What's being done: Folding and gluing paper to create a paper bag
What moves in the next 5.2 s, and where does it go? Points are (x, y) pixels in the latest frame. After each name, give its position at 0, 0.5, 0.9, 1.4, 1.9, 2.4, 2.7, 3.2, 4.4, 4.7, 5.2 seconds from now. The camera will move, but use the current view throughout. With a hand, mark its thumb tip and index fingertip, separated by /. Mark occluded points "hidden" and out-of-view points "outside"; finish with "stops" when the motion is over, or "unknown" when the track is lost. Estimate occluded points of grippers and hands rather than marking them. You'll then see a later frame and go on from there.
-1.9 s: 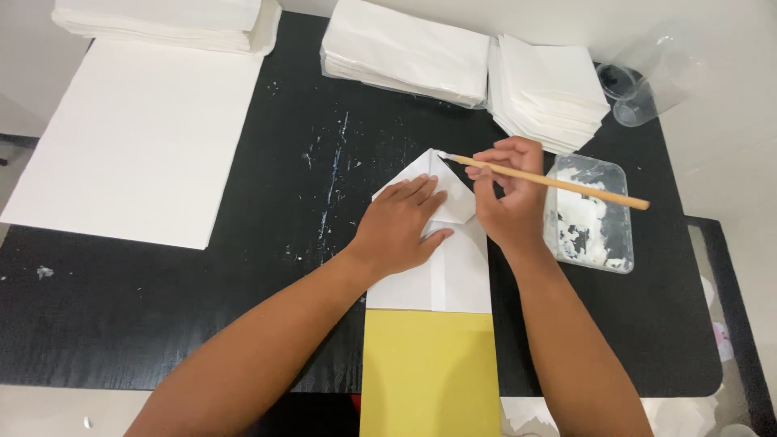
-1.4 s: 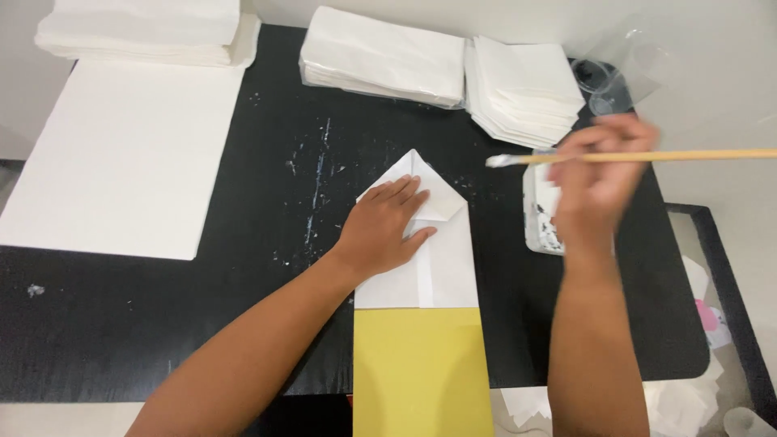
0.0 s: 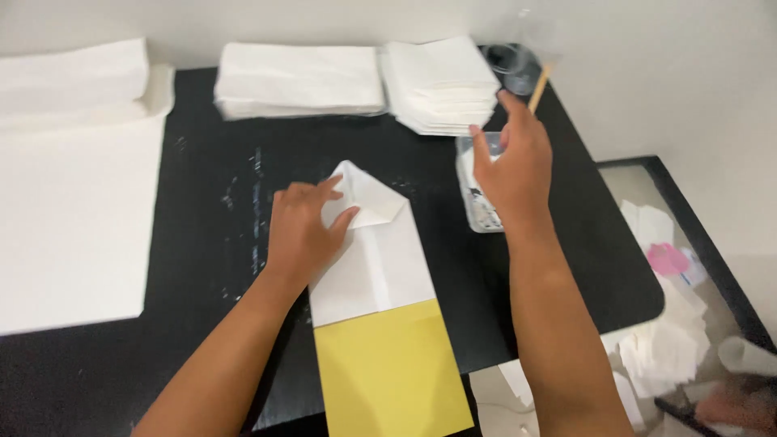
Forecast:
left hand: (355, 211)/(341, 181) (347, 218)/(326, 178) (354, 216)/(334, 169) (354, 217)/(349, 164) (352, 217)/(354, 159) (353, 216)/(344, 162) (348, 220)/(336, 174) (347, 223)/(346, 205) (347, 224)/(348, 213) (342, 221)/(332, 200) (343, 224)/(338, 205)
right hand: (474, 131)/(500, 95) (359, 197)/(367, 161) (357, 194)/(367, 167) (358, 194)/(366, 163) (365, 189)/(367, 158) (368, 193)/(362, 162) (369, 196)/(359, 167) (376, 209)/(362, 203) (372, 217)/(359, 215) (372, 218)/(360, 216) (376, 212)/(363, 207)

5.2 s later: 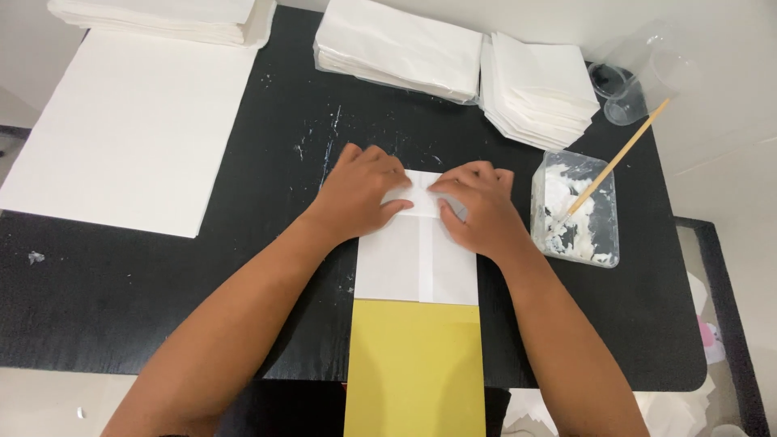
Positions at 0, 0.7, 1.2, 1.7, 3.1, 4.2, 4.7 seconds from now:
left hand: (408, 206)/(407, 186) (409, 203)/(402, 182) (410, 203)/(406, 185) (407, 205)/(405, 186) (407, 203)/(405, 183) (405, 209)/(400, 175) (402, 220)/(405, 194)

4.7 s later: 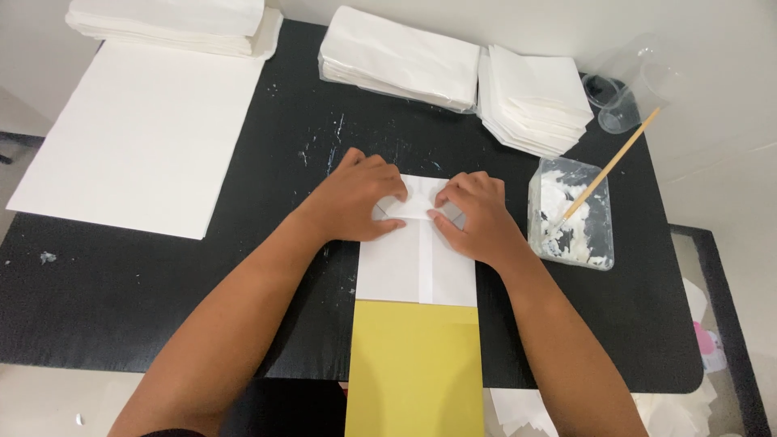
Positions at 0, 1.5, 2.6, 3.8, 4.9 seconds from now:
white paper bag: (418, 240) (432, 261) (469, 137) (620, 119) (526, 86)
yellow cardboard template: (415, 354) (405, 369) (321, 145) (310, 90) (306, 95)
left hand: (402, 225)/(406, 199) (433, 198)/(429, 192) (286, 163)/(276, 136) (238, 139)/(218, 118) (261, 131)/(251, 140)
right hand: (435, 217)/(435, 208) (465, 188)/(461, 196) (539, 161)/(544, 163) (683, 171)/(691, 162) (567, 77)/(597, 88)

